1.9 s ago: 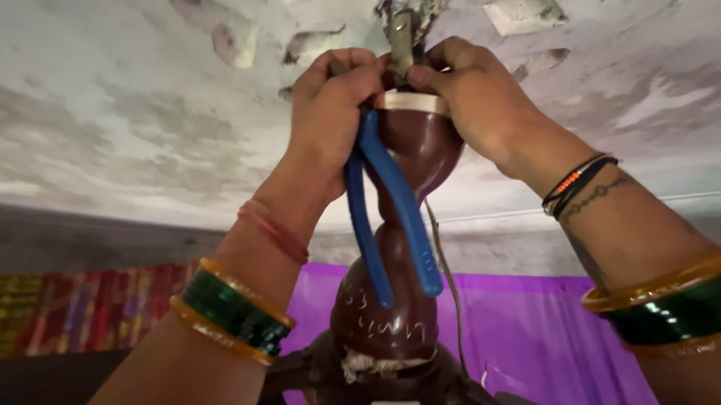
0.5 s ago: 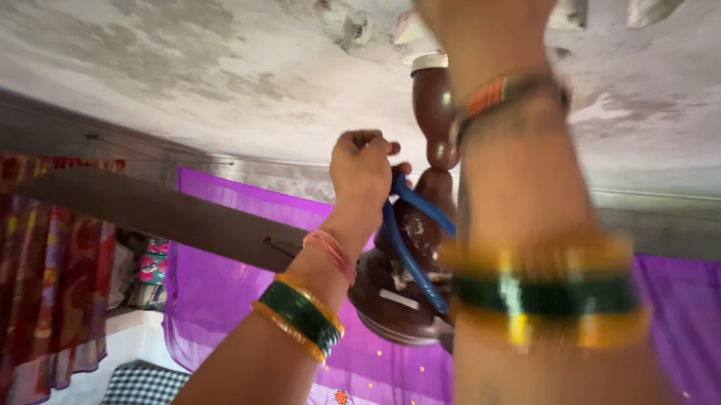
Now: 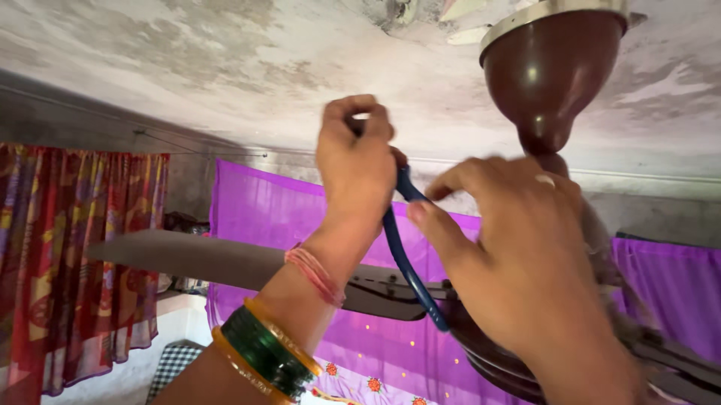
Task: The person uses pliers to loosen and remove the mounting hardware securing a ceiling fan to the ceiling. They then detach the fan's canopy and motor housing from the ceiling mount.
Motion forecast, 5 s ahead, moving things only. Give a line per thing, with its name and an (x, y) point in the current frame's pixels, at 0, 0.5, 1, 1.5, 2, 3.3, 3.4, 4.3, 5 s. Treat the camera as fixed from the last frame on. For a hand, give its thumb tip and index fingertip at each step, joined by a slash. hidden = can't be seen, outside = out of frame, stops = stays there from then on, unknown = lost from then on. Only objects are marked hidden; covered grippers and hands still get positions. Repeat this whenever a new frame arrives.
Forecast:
blue-handled pliers: (401, 208) (384, 213) (369, 240) (340, 281) (331, 312) (326, 284) stops
brown bell-shaped cover with white writing: (558, 180) (539, 192) (519, 213) (492, 252) (495, 247) (526, 220) stops
left hand: (378, 103)/(371, 98) (338, 159)/(344, 161) (345, 227)/(314, 188) (302, 310)/(312, 269) (292, 342)/(289, 307) (491, 293)/(542, 268) (478, 294)/(536, 267) (546, 133)/(525, 165) (559, 181)/(532, 204)
right hand: (417, 200)/(443, 188) (462, 243)/(452, 214) (464, 275)/(441, 266) (468, 288)/(477, 243) (520, 238)/(550, 209) (566, 228)/(533, 202) (561, 239)/(534, 207) (492, 223)/(515, 219) (491, 233)/(526, 214)

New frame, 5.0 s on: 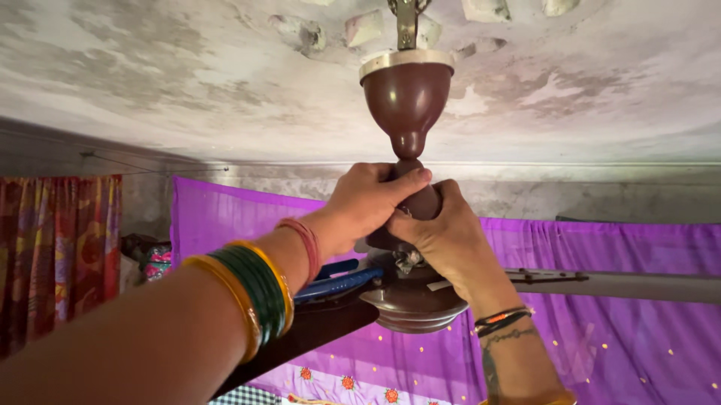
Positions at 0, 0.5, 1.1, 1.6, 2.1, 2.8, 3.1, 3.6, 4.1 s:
brown bell-shaped cover with white writing: (410, 206) (403, 213) (412, 212) (419, 217) stops
left hand: (427, 175)/(419, 194) (451, 176)/(427, 186) (445, 169)/(412, 180) (440, 172)/(411, 176) (439, 174)/(409, 178) (437, 174)/(421, 181) (431, 172)/(404, 179) stops
right hand: (388, 217)/(417, 201) (363, 252)/(420, 190) (401, 253)/(436, 250) (412, 255)/(437, 247) (398, 260)/(447, 243) (398, 249)/(454, 237) (403, 251)/(436, 252) (400, 249)/(445, 248) (400, 251)/(440, 246)

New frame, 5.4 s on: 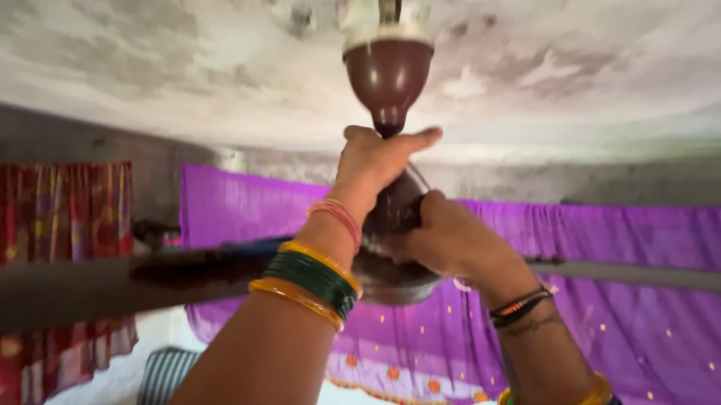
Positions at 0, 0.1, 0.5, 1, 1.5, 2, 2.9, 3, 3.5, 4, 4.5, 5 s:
brown canopy cup with cream rim: (388, 79) (389, 78) (403, 75) (404, 66) (412, 62) (405, 63) outside outside outside outside outside outside
brown bell-shaped cover with white writing: (395, 202) (392, 199) (395, 208) (395, 208) (395, 208) (409, 198) (402, 207) (418, 197) stops
off-white electrical wire: (418, 177) (418, 177) (418, 177) (418, 177) (418, 177) (418, 177) (418, 177) (418, 177) (418, 177) (418, 177) (472, 111) (507, 69)
left hand: (434, 132)/(363, 139) (434, 91)/(355, 105) (432, 34)/(426, 60) (436, 39)/(388, 53) outside/(397, 53) (424, 174)/(429, 178) (441, 176)/(422, 185) (427, 123)/(436, 137) outside outside outside outside
right hand: (378, 245)/(414, 231) (377, 238)/(415, 212) (380, 117)/(413, 99) (378, 116)/(377, 113) (375, 111)/(376, 97) (398, 70)/(392, 62) outside outside outside outside outside outside

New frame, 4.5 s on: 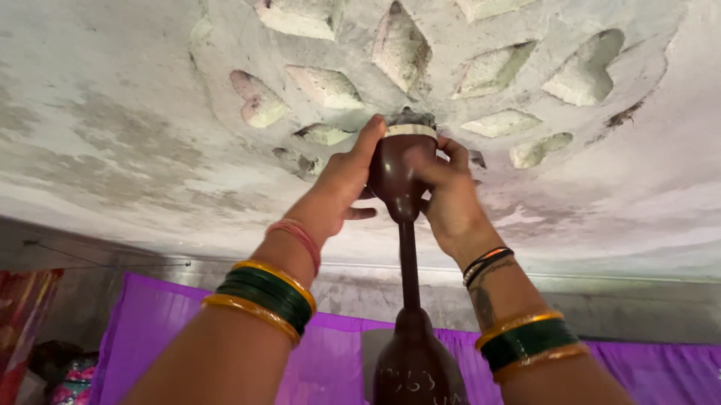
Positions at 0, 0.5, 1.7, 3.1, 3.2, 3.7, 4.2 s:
brown canopy cup with cream rim: (402, 166) (404, 156) (417, 161) (404, 149) stops
brown bell-shaped cover with white writing: (415, 367) (415, 367) (415, 367) (415, 367) (415, 367) (392, 380) (393, 382)
off-white electrical wire: (459, 296) (473, 246) (448, 191) (443, 223) stops
left hand: (378, 118)/(386, 157) (377, 118)/(398, 158) (431, 119)/(411, 145) (447, 198)/(425, 197) (443, 208)/(415, 213) (410, 339)/(380, 327) (416, 336)/(397, 330)
right hand: (424, 159)/(434, 145) (455, 166)/(447, 157) (397, 227)/(400, 216) (398, 257)/(399, 254) (401, 256)/(402, 253) (410, 327)/(405, 315) outside/(391, 394)

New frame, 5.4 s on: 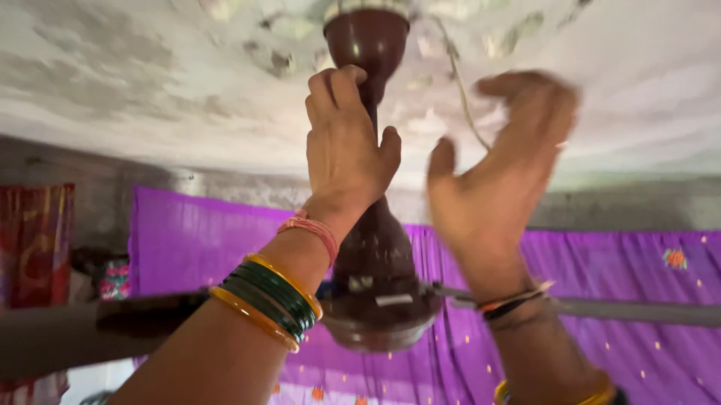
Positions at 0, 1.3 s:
off-white electrical wire: (469, 113) outside
left hand: (388, 134)/(358, 74) outside
right hand: (451, 149)/(484, 101) outside

